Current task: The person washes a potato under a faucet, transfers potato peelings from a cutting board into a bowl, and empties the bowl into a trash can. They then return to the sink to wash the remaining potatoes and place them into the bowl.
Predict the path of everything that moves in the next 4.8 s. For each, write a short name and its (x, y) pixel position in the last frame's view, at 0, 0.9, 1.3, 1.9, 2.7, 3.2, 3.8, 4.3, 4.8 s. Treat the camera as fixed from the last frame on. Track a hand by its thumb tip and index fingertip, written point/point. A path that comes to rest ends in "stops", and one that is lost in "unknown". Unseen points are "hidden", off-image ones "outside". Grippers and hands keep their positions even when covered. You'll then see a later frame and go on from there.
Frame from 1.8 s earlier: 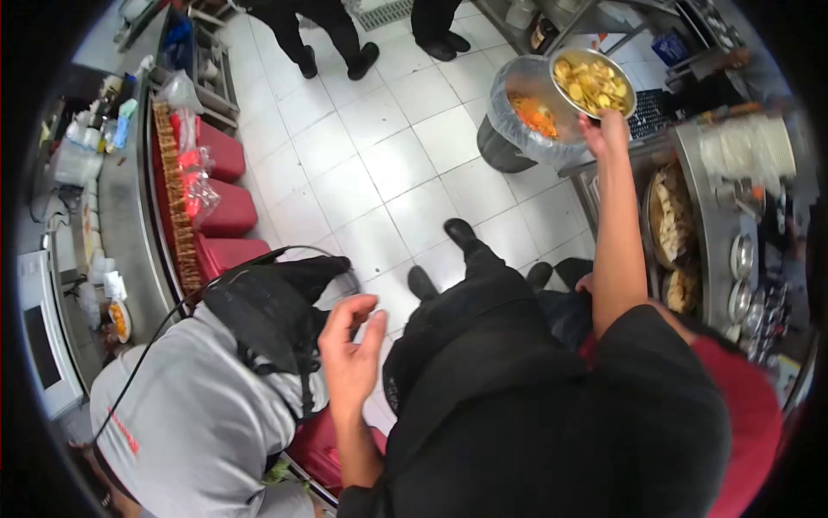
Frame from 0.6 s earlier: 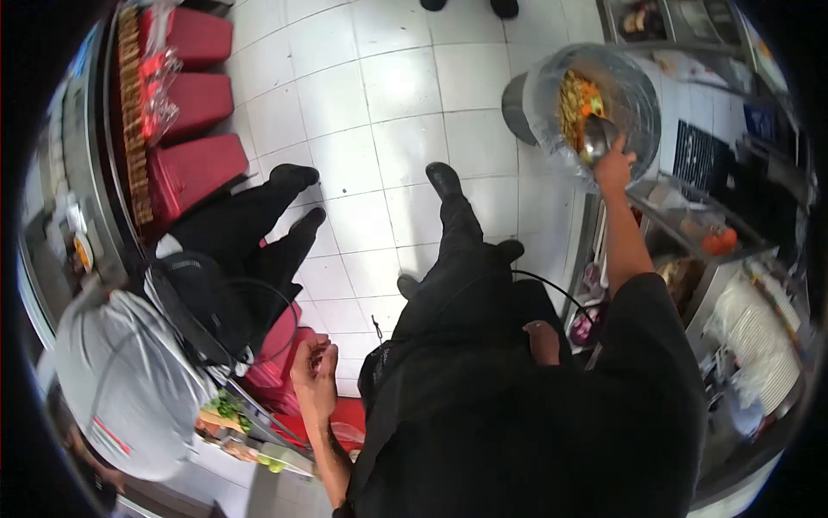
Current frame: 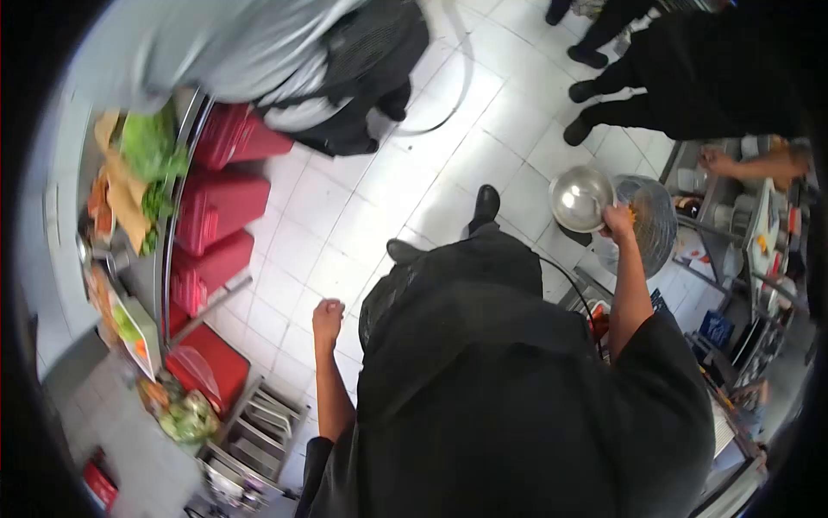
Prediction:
small steel bowl: (582, 198) (268, 298) (245, 373) (260, 427) (290, 488) (277, 484) (268, 489) (264, 492) (267, 498)
left hand: (340, 306)/(339, 304) (234, 415)/(234, 414) (311, 459)/(313, 459) (289, 498)/(285, 497) (327, 515)/(327, 515) outside outside (278, 502)/(279, 501) (296, 500)/(298, 500)
right hand: (601, 210)/(599, 205) (242, 328)/(241, 318) (214, 402)/(215, 398) (240, 457)/(240, 454) (271, 509)/(271, 508) (265, 509)/(264, 506) (258, 515)/(257, 512) (252, 514)/(250, 510) (259, 517)/(258, 515)

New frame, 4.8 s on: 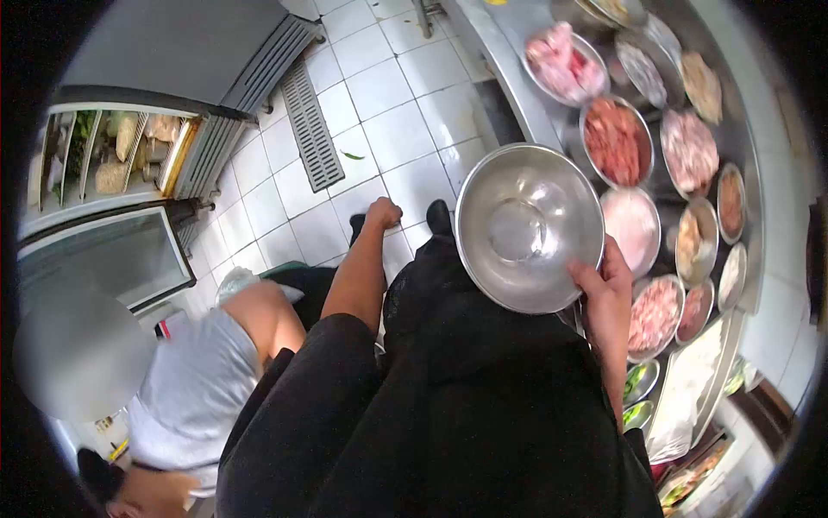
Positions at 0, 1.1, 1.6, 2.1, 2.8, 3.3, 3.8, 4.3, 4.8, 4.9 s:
small steel bowl: (529, 228) (432, 102) (465, 77) (411, 87) outside outside stops
green chili pepper: (352, 155) (352, 155) (354, 159) (356, 112) outside outside (613, 62) hidden hidden hidden
left hand: (395, 212)/(388, 212) (350, 144)/(352, 147) (364, 159)/(365, 160) (365, 118)/(366, 119) outside outside outside outside outside outside
right hand: (575, 264)/(579, 230) (397, 82)/(403, 77) (405, 69)/(410, 63) (418, 70)/(423, 65) outside outside (612, 64)/(607, 68) unknown

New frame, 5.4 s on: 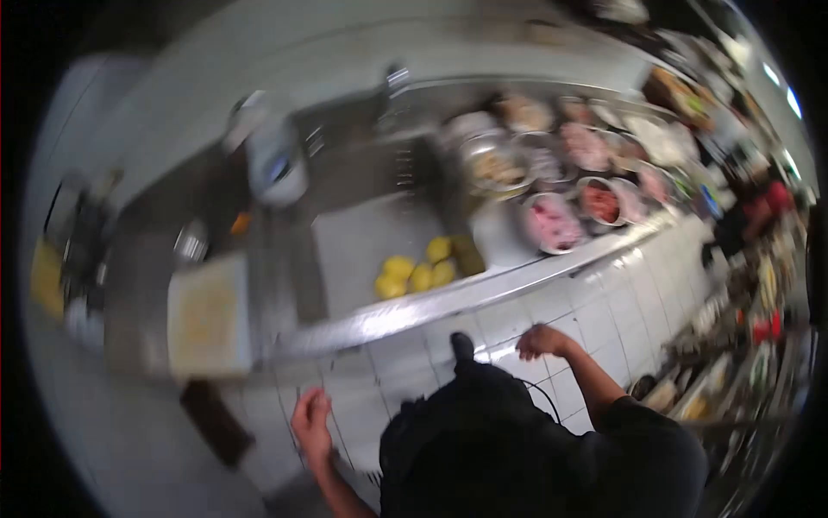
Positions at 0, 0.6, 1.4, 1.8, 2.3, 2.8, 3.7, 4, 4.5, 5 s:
peeled potato: (399, 268) (399, 268) (399, 268) (399, 268) (399, 268) (399, 268) (399, 268) (381, 253) (388, 245) (396, 234)
peeled potato: (440, 249) (440, 249) (440, 249) (440, 249) (440, 249) (440, 249) (440, 249) (424, 267) (391, 238) (406, 228)
left hand: (323, 398)/(319, 391) (264, 459)/(265, 455) (214, 320)/(211, 317) (193, 289)/(193, 287) (304, 215)/(306, 211) (434, 190)/(433, 187) (399, 245)/(387, 231) (377, 247)/(375, 242) (390, 245)/(386, 246) (383, 221)/(395, 225)
right hand: (523, 345)/(520, 351) (407, 175)/(404, 175) (398, 152)/(398, 149) (398, 154)/(407, 139) (368, 193)/(372, 191) (406, 242)/(406, 240) (429, 249)/(430, 238) (415, 266)/(422, 258) (387, 227)/(387, 228) (396, 221)/(395, 214)

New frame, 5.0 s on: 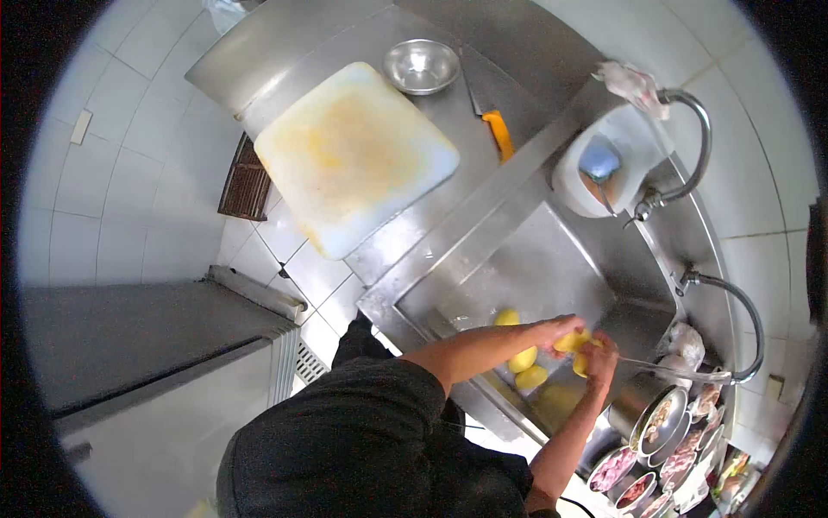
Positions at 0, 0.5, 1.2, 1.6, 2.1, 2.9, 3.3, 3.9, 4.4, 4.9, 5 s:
peeled potato: (507, 319) (507, 319) (507, 319) (507, 319) (513, 316) (564, 341) (447, 131) (402, 30) (400, 43) stops
peeled potato: (571, 339) (484, 127) (418, 54) (418, 51) (418, 51) (418, 51) (418, 51) hidden hidden hidden hidden
peeled potato: (523, 357) (523, 357) (523, 357) (523, 357) (523, 355) (604, 359) (519, 244) (433, 38) (436, 46) stops
peeled potato: (583, 361) (506, 178) (423, 65) (423, 65) (423, 65) (423, 65) (423, 65) hidden hidden hidden hidden
peeled potato: (530, 378) (530, 378) (530, 378) (530, 378) (530, 378) (530, 378) (530, 378) (530, 378) (530, 378) (524, 376) (541, 354)
left hand: (583, 328)/(581, 337) (477, 107)/(488, 111) (419, 56)/(412, 47) (500, 161)/(515, 132) (514, 338)/(522, 335) (582, 346)/(574, 327) (463, 111)/(466, 118) (422, 41)/(405, 23) (494, 102)/(499, 78) (625, 382)/(629, 374) (622, 364)/(624, 351)
right hand: (587, 345)/(593, 333) (530, 162)/(537, 156) (466, 78)/(463, 90) (571, 372)/(573, 369) (514, 351)/(534, 335) (597, 359)/(618, 347) (492, 248)/(532, 214) (421, 47)/(445, 37) (543, 342)/(550, 341) (526, 346)/(535, 342) (545, 330)/(554, 323)

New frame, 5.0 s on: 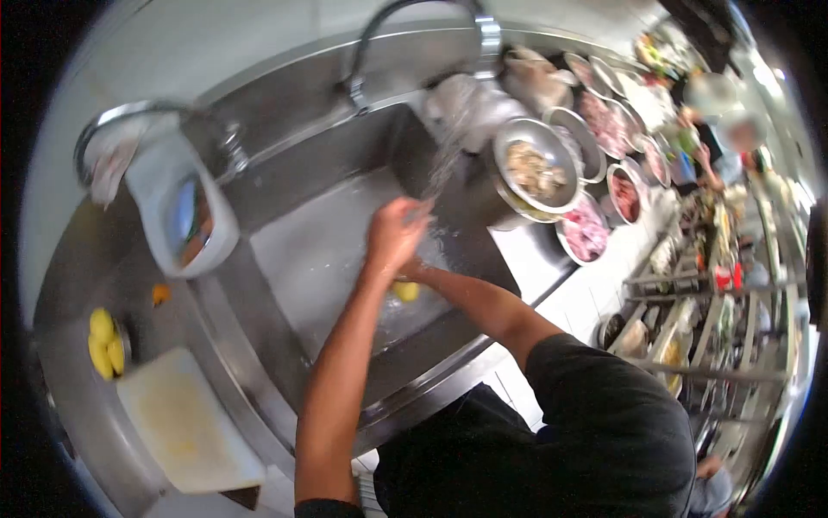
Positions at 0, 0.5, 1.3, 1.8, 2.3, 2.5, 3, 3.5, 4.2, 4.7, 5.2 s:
peeled potato: (406, 289) (402, 251) (306, 415) (308, 416) (306, 416) (308, 416) (149, 420) (114, 360) hidden hidden hidden
small food scraps: hidden hidden hidden hidden hidden hidden (342, 286) (389, 367) hidden hidden hidden
left hand: (425, 220)/(413, 210) (417, 255)/(407, 237) (322, 412)/(287, 409) (328, 417)/(288, 412) (327, 417)/(285, 412) (328, 418)/(287, 411) (155, 427)/(134, 420) (128, 375)/(103, 363) unknown
right hand: (379, 278)/(379, 262) (386, 191)/(384, 166) (346, 273)/(348, 262) (351, 275)/(355, 269) (359, 272)/(361, 268) (350, 267)/(356, 267) (343, 284)/(345, 288) (393, 369)/(391, 365) unknown

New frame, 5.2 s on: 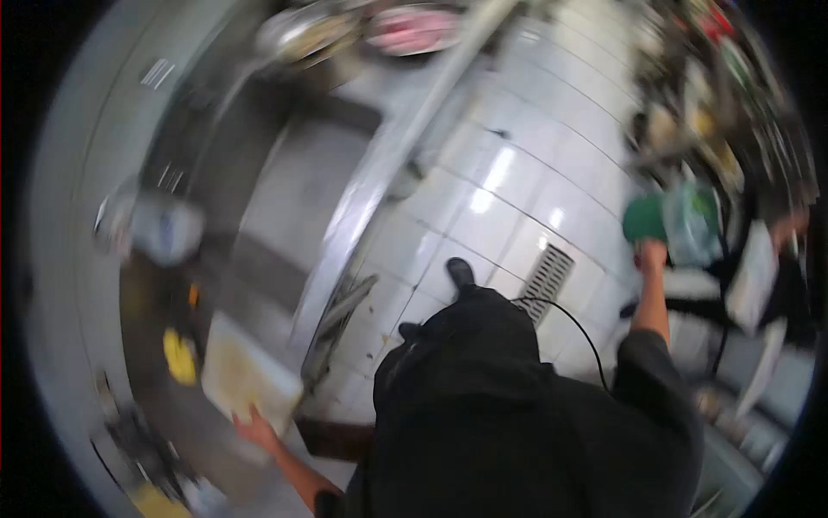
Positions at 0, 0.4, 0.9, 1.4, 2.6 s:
stained white cutting board: (246, 376) (252, 378) (245, 393) (243, 382) (225, 417)
left hand: (251, 404)/(232, 413) (266, 455)/(260, 460) (280, 455)/(290, 447) (261, 438)/(270, 426) outside/(226, 517)
right hand: (641, 248)/(645, 249) (473, 255)/(470, 256) (299, 410)/(260, 400) (286, 395)/(252, 384) (250, 432)/(249, 426)

